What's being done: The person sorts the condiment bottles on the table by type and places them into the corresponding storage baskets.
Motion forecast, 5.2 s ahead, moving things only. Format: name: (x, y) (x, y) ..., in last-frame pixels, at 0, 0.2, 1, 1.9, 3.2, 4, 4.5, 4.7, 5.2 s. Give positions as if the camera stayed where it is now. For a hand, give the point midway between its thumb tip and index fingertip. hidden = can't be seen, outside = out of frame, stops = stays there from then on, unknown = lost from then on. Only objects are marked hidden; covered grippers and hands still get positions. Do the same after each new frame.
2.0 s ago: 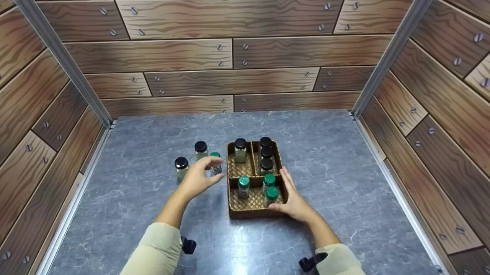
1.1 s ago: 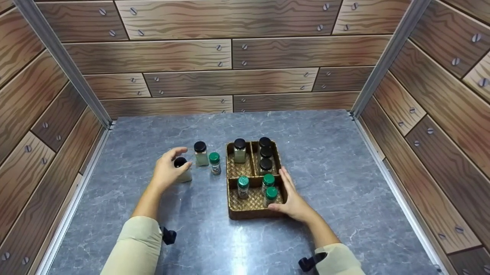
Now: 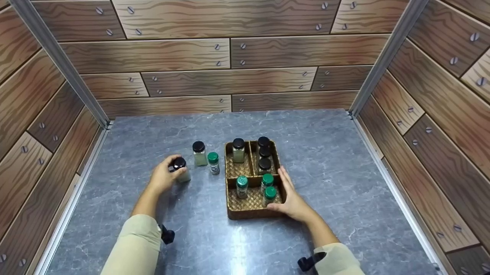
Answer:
black-capped spice jar: (181, 170) (182, 170) (182, 172) (195, 170) (227, 158) (238, 162) stops
left hand: (193, 165) (193, 165) (192, 168) (207, 166) (239, 155) (249, 159) stops

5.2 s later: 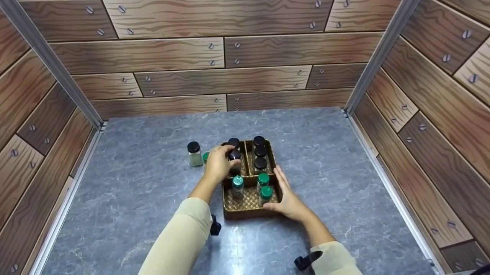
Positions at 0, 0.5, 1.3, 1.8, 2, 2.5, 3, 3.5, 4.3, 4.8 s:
left hand: (245, 157) (244, 157) (244, 156) (245, 152) (242, 152) (226, 150) (219, 156) (220, 159) stops

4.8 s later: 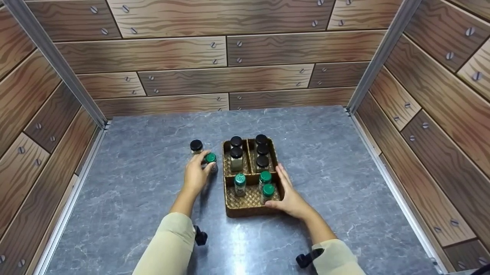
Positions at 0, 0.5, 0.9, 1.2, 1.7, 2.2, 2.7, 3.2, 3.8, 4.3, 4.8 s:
green-capped spice bottle: (212, 163) (212, 166) (212, 168) (214, 168) (223, 172) (235, 187) (240, 194) (241, 196) stops
left hand: (221, 160) (220, 162) (221, 164) (223, 165) (234, 168) (245, 183) (250, 189) (251, 194) stops

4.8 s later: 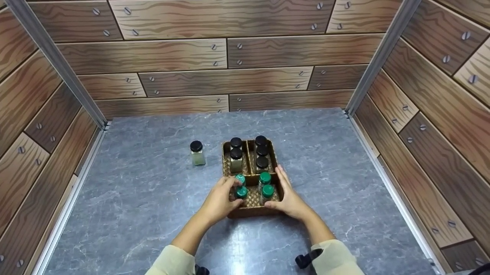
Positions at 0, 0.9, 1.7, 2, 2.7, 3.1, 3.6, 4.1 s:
left hand: (249, 194) (222, 172) (201, 155) (204, 149) (209, 149) (207, 149) (208, 151) (208, 155)

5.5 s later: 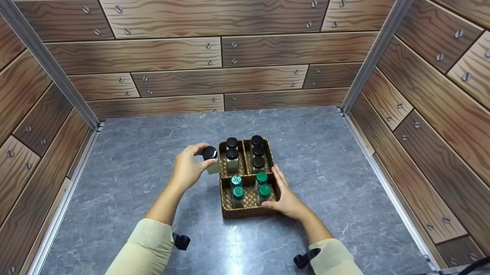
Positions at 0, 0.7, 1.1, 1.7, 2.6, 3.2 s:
black-capped spice jar: (211, 160) (230, 161) (233, 165) (235, 167) (235, 167) hidden
left hand: (222, 157) (240, 158) (243, 164) (245, 168) (246, 168) unknown

